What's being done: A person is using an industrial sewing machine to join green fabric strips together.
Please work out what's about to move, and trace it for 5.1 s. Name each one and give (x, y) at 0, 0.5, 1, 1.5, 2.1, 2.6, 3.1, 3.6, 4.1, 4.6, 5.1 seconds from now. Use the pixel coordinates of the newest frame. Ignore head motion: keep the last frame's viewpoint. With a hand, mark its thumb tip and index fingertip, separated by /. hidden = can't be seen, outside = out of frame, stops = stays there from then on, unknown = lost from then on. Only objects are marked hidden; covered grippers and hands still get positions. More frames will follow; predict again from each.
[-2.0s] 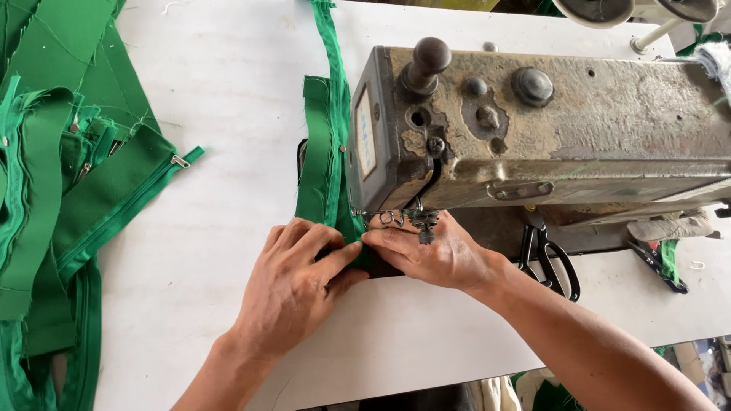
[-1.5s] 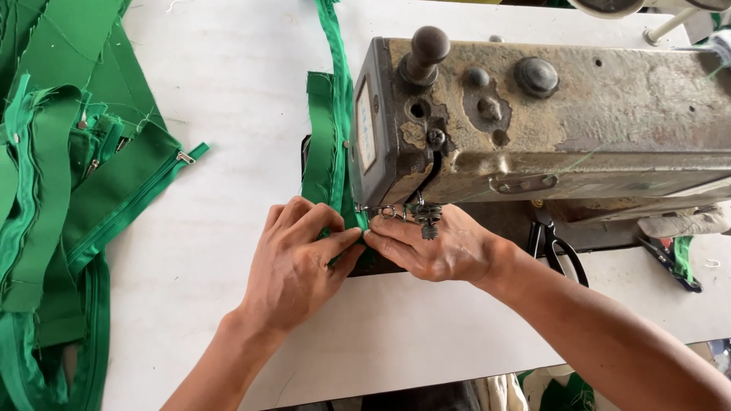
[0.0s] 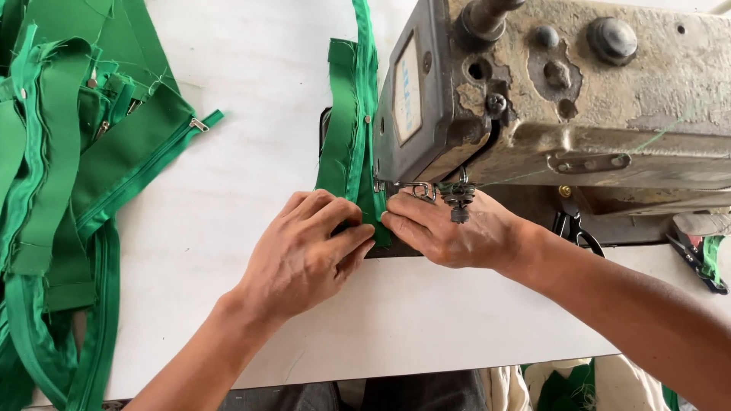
green zipper with fabric strip: (354, 128) (353, 124) (354, 118) (357, 116) (359, 117) (360, 112) (358, 110) (358, 105) (353, 97) (347, 89) (346, 90)
left hand: (366, 236)/(367, 234) (370, 231)/(374, 233) (378, 211)/(375, 211) (377, 234)/(387, 209) (382, 256)/(373, 231) (372, 249)/(385, 210) (363, 238)/(375, 204) (357, 223)/(363, 206) (356, 220)/(367, 187) (357, 212)/(357, 188) (355, 212)/(363, 191)
right hand: (397, 225)/(389, 221) (422, 235)/(404, 226) (435, 247)/(391, 220) (431, 243)/(385, 213) (433, 247)/(403, 220) (417, 259)/(398, 220) (424, 254)/(398, 219) (416, 248)/(393, 208) (416, 238)/(397, 200) (395, 244)/(396, 197) (654, 266)/(715, 233)

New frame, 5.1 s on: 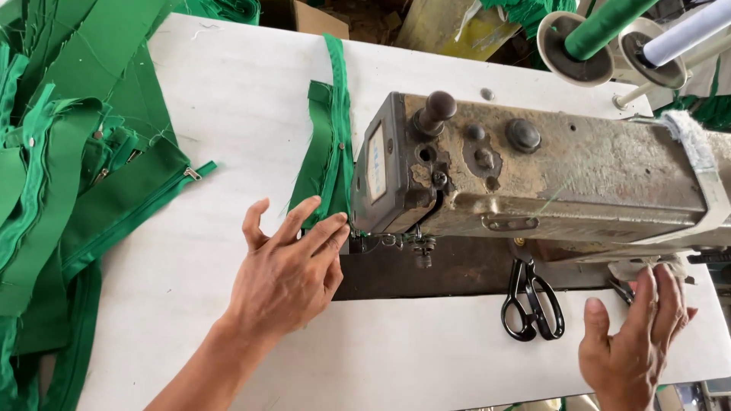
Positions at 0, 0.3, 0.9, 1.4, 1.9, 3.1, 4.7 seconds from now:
left hand: (334, 250)/(342, 232) (339, 249)/(346, 226) (343, 255)/(353, 231) (346, 261)/(355, 242) (342, 246)/(341, 246) (340, 258)/(339, 218) (329, 251)/(341, 220)
right hand: (593, 303)/(638, 275) (576, 307)/(632, 276) (569, 308)/(608, 276) (572, 308)/(625, 276) (570, 307)/(637, 273) (563, 303)/(629, 271) (568, 306)/(600, 276)

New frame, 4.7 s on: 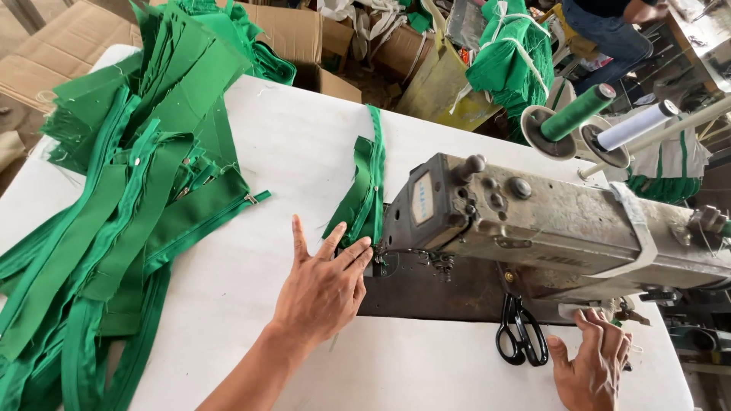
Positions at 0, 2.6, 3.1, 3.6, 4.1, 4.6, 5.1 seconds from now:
green zipper with fabric strip: hidden (92, 209) (296, 300) (306, 244) stops
green fabric strip: hidden hidden hidden (170, 65) (205, 78) (171, 15) outside
left hand: (362, 274)/(372, 250) (61, 215)/(63, 193) (284, 321)/(272, 286) (194, 123)/(167, 100) (178, 93)/(175, 101) (170, 9)/outside outside
right hand: (553, 340)/(577, 316) (576, 355)/(604, 333) unknown

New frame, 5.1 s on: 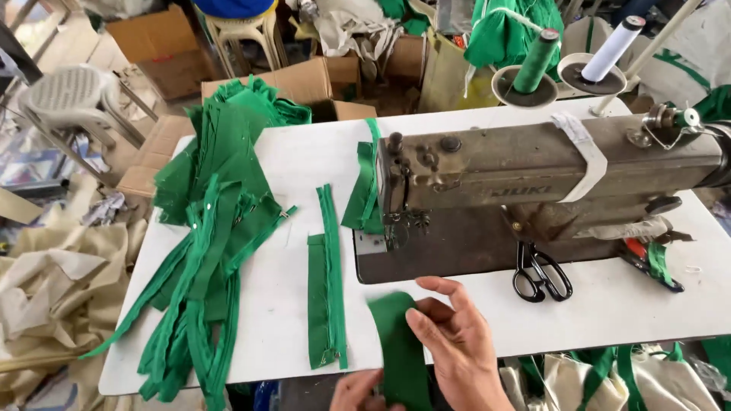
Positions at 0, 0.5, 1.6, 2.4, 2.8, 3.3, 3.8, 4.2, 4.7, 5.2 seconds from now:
green zipper with fabric strip: (328, 285) (328, 285) (343, 307) (380, 308) (363, 310) (384, 316) (394, 313) (393, 313) (397, 310) (379, 306)
green fabric strip: (400, 348) (396, 345) (395, 340) (397, 351) (384, 351) (398, 361) (398, 360) (400, 374) (401, 359) (389, 351)
left hand: (395, 400)/(385, 368) (392, 353)/(392, 354) (351, 321)/(342, 312) (378, 342)/(369, 336) (365, 337)/(353, 335) (388, 341)/(375, 345) (392, 342)/(376, 317) (396, 345)/(390, 333) (400, 340)/(391, 342) (395, 329)/(393, 327)
right hand: (412, 316)/(414, 289) (409, 361)/(417, 316) (400, 318)/(393, 310) (407, 330)/(407, 311) (408, 341)/(404, 315) (414, 327)/(414, 333) (412, 330)/(413, 342) (418, 339)/(411, 340) (422, 338)/(424, 335) (407, 351)/(413, 316)

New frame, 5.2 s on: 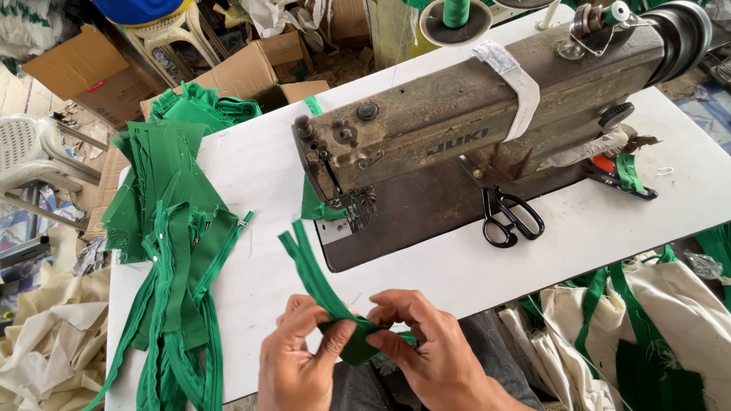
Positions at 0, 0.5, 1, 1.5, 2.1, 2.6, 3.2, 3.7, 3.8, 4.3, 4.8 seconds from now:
green zipper with fabric strip: (333, 304) (354, 296) (367, 299) (360, 292) (359, 290) (357, 291) (356, 293) (354, 291) (355, 290) (359, 285) (355, 282)
green fabric strip: (359, 342) (372, 341) (367, 330) hidden hidden hidden hidden hidden hidden hidden hidden
left hand: (356, 321)/(355, 319) (348, 271)/(345, 282) (374, 296)/(360, 312) (365, 278)/(346, 293) (365, 279)/(334, 287) (362, 279)/(330, 284) (362, 277)/(336, 285) (360, 275)/(335, 283) (361, 274)/(336, 283) (364, 252)/(356, 255) (361, 251)/(351, 251)
right hand: (377, 337)/(376, 300) (371, 328)/(375, 293) (388, 248)/(361, 239) (371, 239)/(353, 226) (369, 236)/(351, 221) (370, 237)/(351, 222) (370, 237)/(352, 224) (367, 239)/(351, 224) (369, 238)/(354, 222) (370, 255)/(366, 233) (359, 247)/(351, 245)

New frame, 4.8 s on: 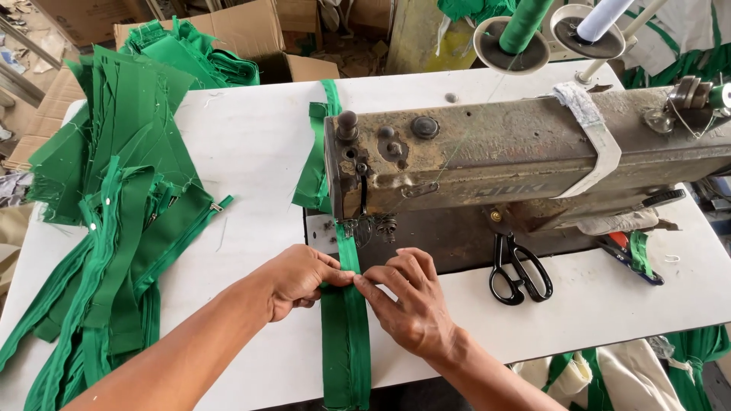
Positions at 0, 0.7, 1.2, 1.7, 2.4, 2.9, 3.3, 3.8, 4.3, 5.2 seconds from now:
green zipper with fabric strip: (346, 317) (351, 317) (350, 317) (349, 311) (354, 307) (363, 310) (368, 321) (369, 324) (364, 319) (346, 314)
left hand: (356, 278)/(344, 275) (337, 275)/(335, 277) (327, 231)/(336, 229) (327, 230)/(334, 216) (316, 273)/(342, 242) (344, 246)/(349, 251) (338, 278)/(350, 253) (322, 284)/(347, 255) (332, 282)/(349, 253) (328, 282)/(344, 250)
right hand: (362, 280)/(355, 277) (363, 292)/(359, 289) (357, 289)/(358, 292) (361, 275)/(360, 281) (376, 244)/(358, 245) (376, 248)/(359, 247) (379, 265)/(363, 258) (377, 284)/(373, 271) (373, 281)/(374, 259) (360, 283)/(359, 248)

